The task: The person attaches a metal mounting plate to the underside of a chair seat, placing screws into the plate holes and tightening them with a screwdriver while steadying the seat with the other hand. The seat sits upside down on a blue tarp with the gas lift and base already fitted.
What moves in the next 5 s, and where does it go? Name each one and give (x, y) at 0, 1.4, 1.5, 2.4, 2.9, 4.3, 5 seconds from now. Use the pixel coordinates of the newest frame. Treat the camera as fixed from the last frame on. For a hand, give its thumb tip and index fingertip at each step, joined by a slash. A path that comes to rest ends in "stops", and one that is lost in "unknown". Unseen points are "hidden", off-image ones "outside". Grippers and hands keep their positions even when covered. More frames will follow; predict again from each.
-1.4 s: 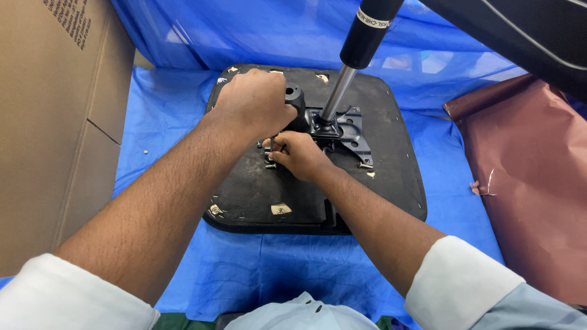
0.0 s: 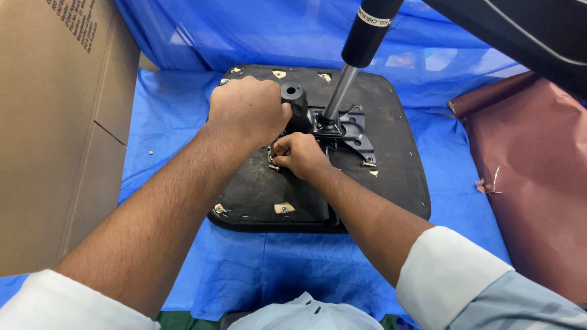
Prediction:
screwdriver with patterned handle: (271, 139) (272, 123) (271, 128) stops
left hand: (283, 110)/(266, 114) (279, 118)/(267, 99) (284, 100)/(259, 99) (273, 115)/(263, 98) (273, 111)/(258, 100) (277, 119)/(267, 97) (274, 109)/(265, 102)

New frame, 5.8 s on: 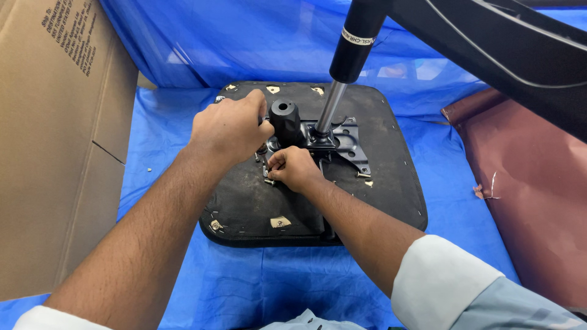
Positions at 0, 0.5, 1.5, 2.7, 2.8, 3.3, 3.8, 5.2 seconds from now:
left hand: (263, 127)/(254, 119) (265, 135)/(254, 121) (274, 118)/(249, 117) (268, 122)/(249, 120) (269, 121)/(258, 117) (267, 124)/(257, 116) (267, 139)/(258, 118) (262, 132)/(247, 119)

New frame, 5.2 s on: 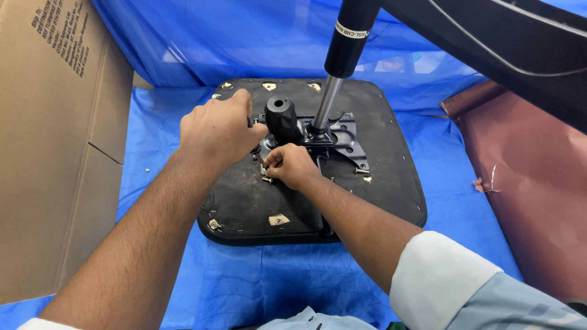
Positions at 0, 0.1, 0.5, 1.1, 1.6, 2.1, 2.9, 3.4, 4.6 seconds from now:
left hand: (256, 131)/(240, 118) (258, 128)/(242, 120) (256, 130)/(244, 123) (259, 128)/(247, 122) (264, 131)/(256, 120) (259, 131)/(252, 121) (263, 128)/(256, 123) (261, 123)/(247, 121) (264, 125)/(256, 111)

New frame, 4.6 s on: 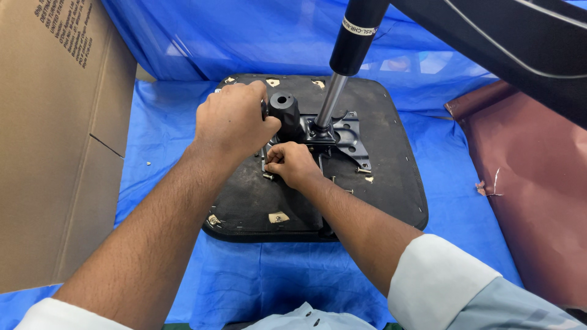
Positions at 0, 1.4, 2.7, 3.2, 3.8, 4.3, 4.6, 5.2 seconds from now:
left hand: (267, 119)/(259, 105) (270, 111)/(256, 117) (269, 108)/(256, 117) (271, 113)/(259, 108) (268, 114)/(257, 119) (269, 116)/(260, 111) (271, 119)/(264, 115) (269, 114)/(261, 106)

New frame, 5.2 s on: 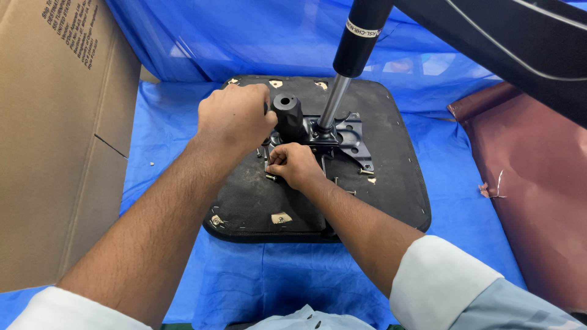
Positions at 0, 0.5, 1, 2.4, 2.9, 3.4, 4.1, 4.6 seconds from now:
screwdriver with patterned handle: (266, 141) (266, 141) (266, 143) (266, 143) (265, 143) (266, 143) (223, 162) (228, 173)
left hand: (271, 114)/(263, 107) (268, 115)/(257, 114) (269, 120)/(259, 112) (272, 119)/(262, 114) (266, 116)/(261, 122) (266, 123)/(261, 122) (229, 172)/(234, 167) (240, 216)/(242, 200)
right hand: (267, 170)/(271, 168) (266, 169)/(270, 167) (266, 169)/(271, 167) (267, 170)/(271, 168) (267, 170)/(271, 168) (267, 171)/(272, 169) (275, 174)/(269, 168) (276, 182)/(271, 170)

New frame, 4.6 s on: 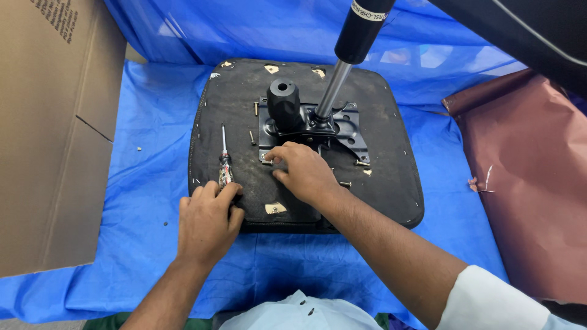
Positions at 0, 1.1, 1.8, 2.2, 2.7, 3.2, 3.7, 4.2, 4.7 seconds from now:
screwdriver with patterned handle: (225, 163) (225, 165) (231, 157) (231, 156) (231, 156) (286, 112) (357, 164) (416, 132) (401, 128)
silver screw: (267, 162) (323, 137) (369, 153) (365, 159) stops
left hand: (237, 208)/(239, 191) (235, 208)/(238, 191) (244, 196)/(246, 183) (244, 194)/(245, 183) (246, 193)/(245, 183) (314, 102)/(301, 98) (388, 164)/(371, 149) (256, 192)/(240, 161) (251, 198)/(240, 169)
right hand: (275, 174)/(270, 161) (326, 145)/(325, 139) (375, 150)/(372, 150) (371, 156)/(368, 158) (364, 160)/(366, 160) (374, 137)/(377, 133) (342, 176)/(344, 165) (397, 134)/(401, 120) (388, 128)/(392, 117)

